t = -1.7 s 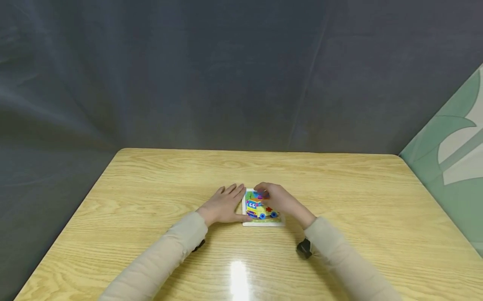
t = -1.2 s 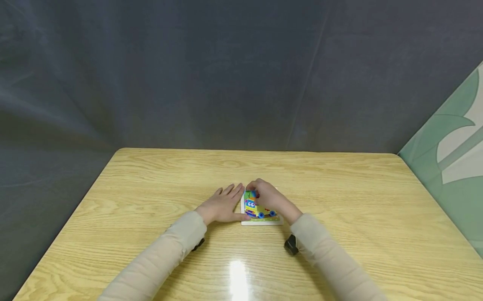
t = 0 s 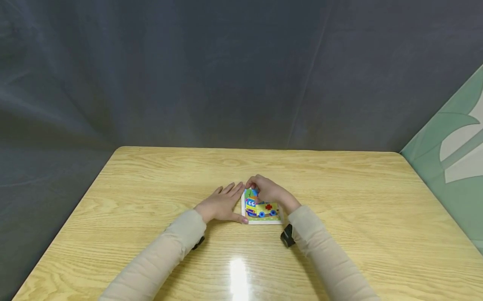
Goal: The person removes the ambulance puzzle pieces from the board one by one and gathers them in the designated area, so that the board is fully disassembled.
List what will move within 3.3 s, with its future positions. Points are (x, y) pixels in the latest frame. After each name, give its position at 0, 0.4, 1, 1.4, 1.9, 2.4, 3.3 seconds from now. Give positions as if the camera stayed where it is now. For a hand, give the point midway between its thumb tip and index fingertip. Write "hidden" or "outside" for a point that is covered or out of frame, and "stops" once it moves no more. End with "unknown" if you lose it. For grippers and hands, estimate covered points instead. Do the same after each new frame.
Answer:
green and blue corner puzzle piece: (251, 194) (251, 194) (252, 193) (251, 192) (253, 193) (268, 179) (296, 173)
right hand: (257, 196) (257, 196) (257, 195) (256, 191) (259, 190) (275, 179) (307, 172)

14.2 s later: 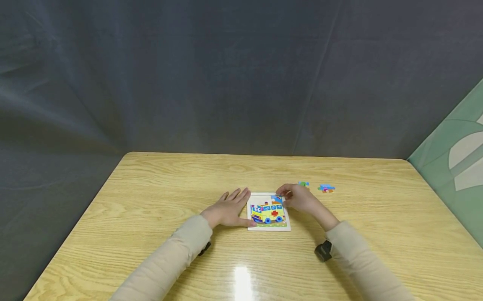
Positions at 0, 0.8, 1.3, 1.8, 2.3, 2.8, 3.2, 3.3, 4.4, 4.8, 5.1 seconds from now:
blue and orange corner puzzle piece: (277, 200) (277, 199) (277, 199) (278, 199) (278, 198) (277, 198) (277, 198) (276, 198) (298, 180) (315, 179) (327, 181)
right hand: (285, 200) (284, 201) (283, 201) (283, 201) (283, 201) (283, 200) (282, 200) (282, 199) (302, 180) (321, 177) (335, 177)

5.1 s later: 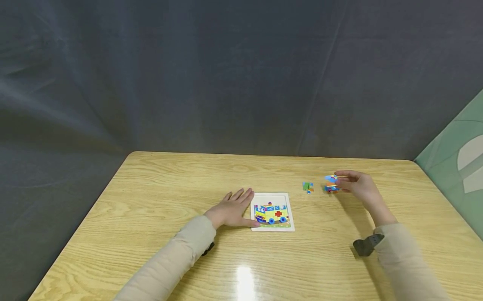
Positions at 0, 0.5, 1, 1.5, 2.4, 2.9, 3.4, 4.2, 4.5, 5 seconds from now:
blue and orange corner puzzle piece: (331, 181) (349, 185) (351, 188) stops
right hand: (340, 178) (361, 182) (364, 186) (366, 186) (320, 177) (282, 196) (269, 208) (266, 212) stops

